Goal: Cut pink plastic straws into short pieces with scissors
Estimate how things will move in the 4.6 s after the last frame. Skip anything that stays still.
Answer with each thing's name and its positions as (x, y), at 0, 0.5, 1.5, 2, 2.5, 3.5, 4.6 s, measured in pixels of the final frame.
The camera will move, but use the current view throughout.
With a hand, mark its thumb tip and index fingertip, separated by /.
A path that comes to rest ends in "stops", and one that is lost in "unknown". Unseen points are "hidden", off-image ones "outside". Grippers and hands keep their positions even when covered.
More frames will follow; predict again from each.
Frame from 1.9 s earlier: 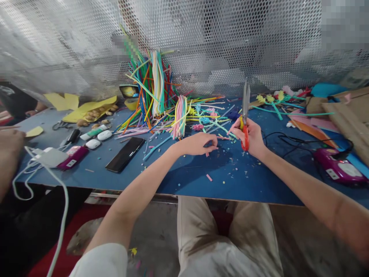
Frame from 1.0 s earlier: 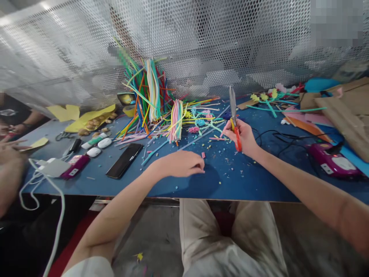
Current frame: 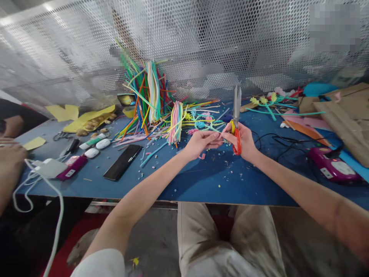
red and yellow scissors: (236, 123) (232, 125) (229, 137) (226, 140) (224, 139) (236, 119) (237, 121)
partly cut pink straw: (223, 132) (220, 131) (211, 125) (207, 126) (203, 125) (180, 119) (217, 130)
left hand: (219, 135)/(221, 137) (219, 141)/(220, 137) (209, 129)/(210, 129) (210, 132)/(211, 133) (208, 133)/(208, 134) (184, 121)/(182, 120) (215, 133)/(210, 133)
right hand: (223, 135)/(227, 132) (219, 137)/(225, 133) (221, 146)/(231, 142) (219, 149)/(227, 146) (225, 146)/(229, 144) (234, 128)/(242, 126) (223, 134)/(228, 131)

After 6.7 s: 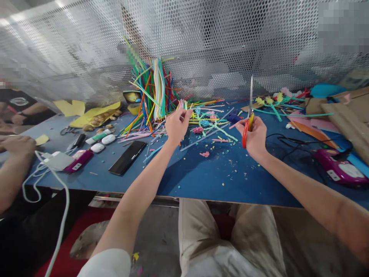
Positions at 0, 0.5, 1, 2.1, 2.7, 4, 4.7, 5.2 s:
red and yellow scissors: (250, 116) (249, 117) (247, 118) (245, 118) (245, 118) (237, 124) (236, 124) (234, 128)
partly cut pink straw: (235, 125) (235, 125) (233, 127) (232, 128) (232, 128) (226, 134) (226, 134) (213, 125)
left hand: (192, 112)/(189, 118) (192, 117)/(191, 112) (204, 126)/(204, 125) (207, 155)/(207, 155) (204, 149)/(207, 151) (223, 139)/(224, 132) (224, 140)/(224, 133) (215, 128)/(213, 126)
right hand: (238, 125)/(243, 124) (237, 125)/(242, 125) (236, 126)/(242, 125) (235, 128)/(240, 127) (234, 128)/(240, 127) (226, 135)/(232, 131) (226, 135)/(231, 131) (227, 137)/(235, 134)

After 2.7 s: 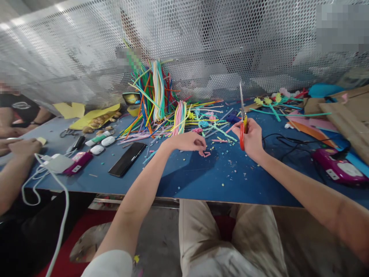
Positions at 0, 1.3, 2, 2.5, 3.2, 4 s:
red and yellow scissors: (243, 119) (236, 125) (235, 125) (233, 129) (229, 136) (226, 140)
partly cut pink straw: (231, 129) (225, 135) (225, 135) (212, 126) stops
left hand: (204, 150)/(206, 152) (222, 140)/(224, 133) (223, 141)/(223, 133) (214, 128)/(213, 127) (212, 127)/(204, 120) (212, 131)/(206, 116)
right hand: (233, 129)/(239, 128) (225, 136)/(231, 132) (225, 136)/(230, 132) (226, 138)/(234, 134) (222, 146)/(231, 143) (222, 150)/(228, 145)

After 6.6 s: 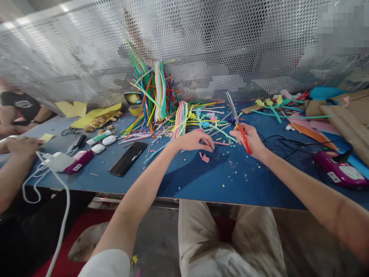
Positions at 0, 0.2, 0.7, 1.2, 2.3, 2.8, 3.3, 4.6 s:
red and yellow scissors: (238, 125) (237, 126) (248, 117) (268, 113) (274, 125) stops
left hand: (212, 151)/(215, 149) (210, 153)/(213, 151) (208, 162)/(209, 161) (211, 157)/(213, 156) (220, 139)/(218, 131) (202, 125)/(202, 125) (187, 129)/(186, 125) (168, 111)/(169, 112)
right hand: (230, 133)/(236, 134) (230, 133)/(236, 134) (241, 124)/(247, 124) (267, 120)/(277, 118) (223, 141)/(218, 136) (233, 132)/(234, 133) unknown

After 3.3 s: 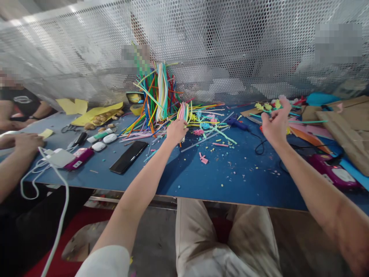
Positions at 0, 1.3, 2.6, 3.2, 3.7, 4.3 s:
long pink straw: hidden (165, 94) (233, 114) (257, 117) (270, 113) (258, 111)
left hand: (188, 129)/(187, 125) (170, 111)/(171, 112) (206, 123)/(207, 122) (213, 132)/(214, 134) (221, 137)/(221, 139) (214, 132)/(215, 135)

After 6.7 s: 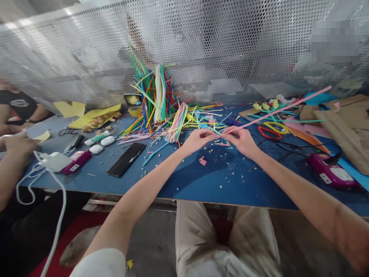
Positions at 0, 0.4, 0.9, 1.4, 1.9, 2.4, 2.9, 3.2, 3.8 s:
red and yellow scissors: (267, 127) (267, 127) (267, 127) (267, 127) (267, 127) (267, 127) (263, 125) (270, 107) (235, 121)
long pink straw: (276, 112) (267, 109) (268, 105) (258, 101) (255, 103) (243, 96) (221, 94) (221, 78) (236, 104)
left hand: (217, 137)/(216, 140) (219, 140)/(218, 145) (219, 142)/(218, 147) (220, 141)/(220, 146) (222, 143)/(222, 146) (217, 135)/(217, 139) (211, 129)/(212, 131) (207, 125)/(210, 126) (216, 134)/(218, 138)
right hand: (223, 136)/(223, 137) (223, 137)/(223, 136) (221, 139)/(219, 139) (221, 139)/(219, 141) (222, 138)/(220, 139) (237, 129)/(237, 129) (266, 131)/(274, 124) (264, 117)/(278, 110) (223, 135)/(232, 133)

